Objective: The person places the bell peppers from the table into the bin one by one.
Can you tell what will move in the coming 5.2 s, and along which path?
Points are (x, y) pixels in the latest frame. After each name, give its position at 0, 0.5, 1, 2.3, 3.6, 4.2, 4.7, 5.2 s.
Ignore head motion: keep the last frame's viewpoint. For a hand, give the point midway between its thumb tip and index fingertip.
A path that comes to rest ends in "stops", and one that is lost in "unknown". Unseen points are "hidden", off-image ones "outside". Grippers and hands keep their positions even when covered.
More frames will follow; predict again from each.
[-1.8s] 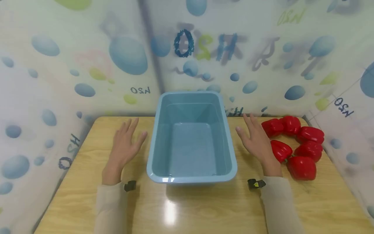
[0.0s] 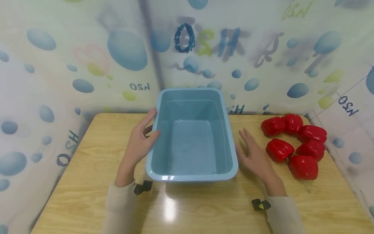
right hand: (234, 139) (238, 147) (246, 154) (287, 170) (306, 162) (300, 158) (302, 157) (305, 155)

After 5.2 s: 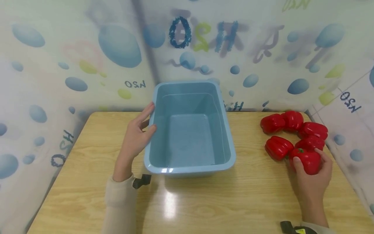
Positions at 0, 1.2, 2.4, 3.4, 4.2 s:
red bell pepper: (306, 161) (284, 137) (251, 128) (241, 123) (234, 120)
right hand: (305, 153) (282, 131) (247, 123) (237, 120) (226, 122)

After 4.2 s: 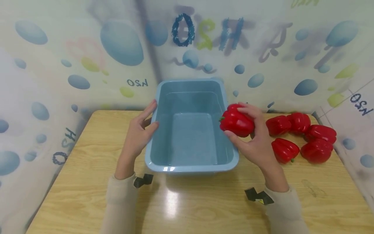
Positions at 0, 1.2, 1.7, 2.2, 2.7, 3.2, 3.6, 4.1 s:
red bell pepper: (237, 121) (217, 129) (207, 156) stops
right hand: (229, 123) (220, 129) (227, 125) (240, 128) (253, 139) (269, 148) (291, 153) (296, 156)

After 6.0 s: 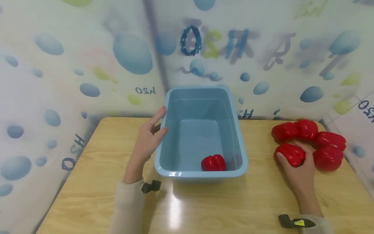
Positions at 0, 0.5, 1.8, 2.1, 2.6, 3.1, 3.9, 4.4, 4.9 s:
red bell pepper: (290, 155) (285, 149) (254, 136) (254, 135) (251, 132) (247, 133) (238, 135) (234, 136) (205, 131)
right hand: (284, 148) (280, 143) (250, 134) (250, 135) (245, 133) (242, 133) (235, 135) (234, 134) (237, 133)

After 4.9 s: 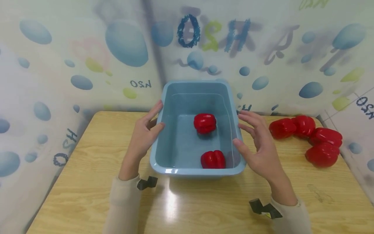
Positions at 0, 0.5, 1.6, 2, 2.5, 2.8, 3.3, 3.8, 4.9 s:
red bell pepper: (282, 128) (282, 128) (282, 128) (282, 128) (282, 128) (282, 128) (284, 130) (281, 128) (274, 123)
right hand: (236, 130) (252, 136) (284, 146) (289, 143) (286, 137) (288, 135) (287, 130) (283, 125) (275, 118)

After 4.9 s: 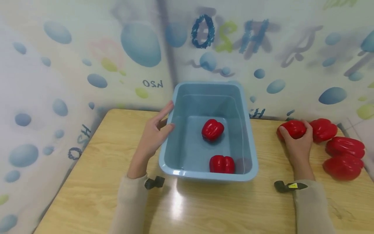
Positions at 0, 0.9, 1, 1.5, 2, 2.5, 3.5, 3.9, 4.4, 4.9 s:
red bell pepper: (292, 130) (288, 135) (286, 136) (291, 132) (294, 129) (287, 131) (270, 134) (267, 133) (264, 129) (259, 126)
right hand: (291, 123) (285, 127) (282, 128) (285, 127) (290, 125) (280, 129) (263, 132) (260, 132) (256, 127) (253, 123)

